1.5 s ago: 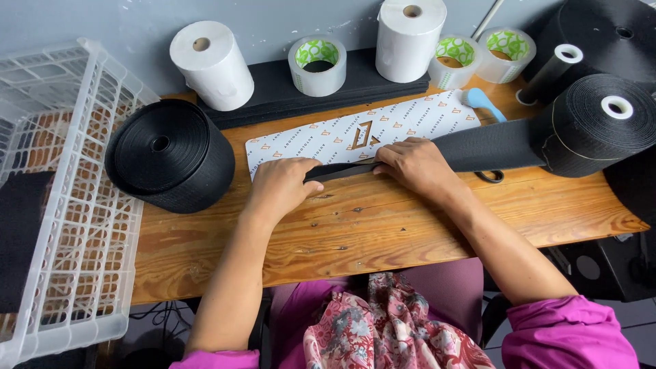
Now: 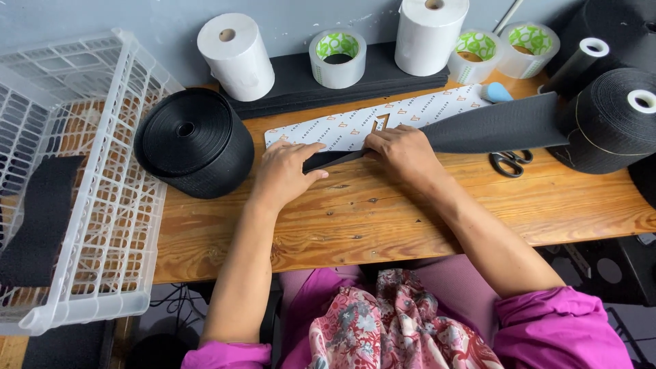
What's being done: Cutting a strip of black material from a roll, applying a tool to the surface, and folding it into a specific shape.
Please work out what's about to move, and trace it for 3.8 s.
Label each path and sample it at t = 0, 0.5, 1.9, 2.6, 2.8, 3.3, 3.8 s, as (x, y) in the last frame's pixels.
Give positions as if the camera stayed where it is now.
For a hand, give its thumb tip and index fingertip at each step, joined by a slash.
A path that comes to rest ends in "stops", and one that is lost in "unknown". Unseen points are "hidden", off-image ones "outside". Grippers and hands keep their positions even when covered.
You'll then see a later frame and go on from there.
black fabric strip: (436, 136) (432, 140) (359, 159) (365, 160) (367, 157) stops
left hand: (323, 172)/(324, 147) (342, 169)/(341, 158) (338, 169)/(336, 162) (344, 170)/(343, 160) stops
right hand: (372, 149)/(371, 148) (361, 156)/(362, 152) (369, 166)/(372, 148) (397, 162)/(401, 143) (401, 159)/(405, 143) (435, 154)/(441, 139) (456, 142)/(464, 129)

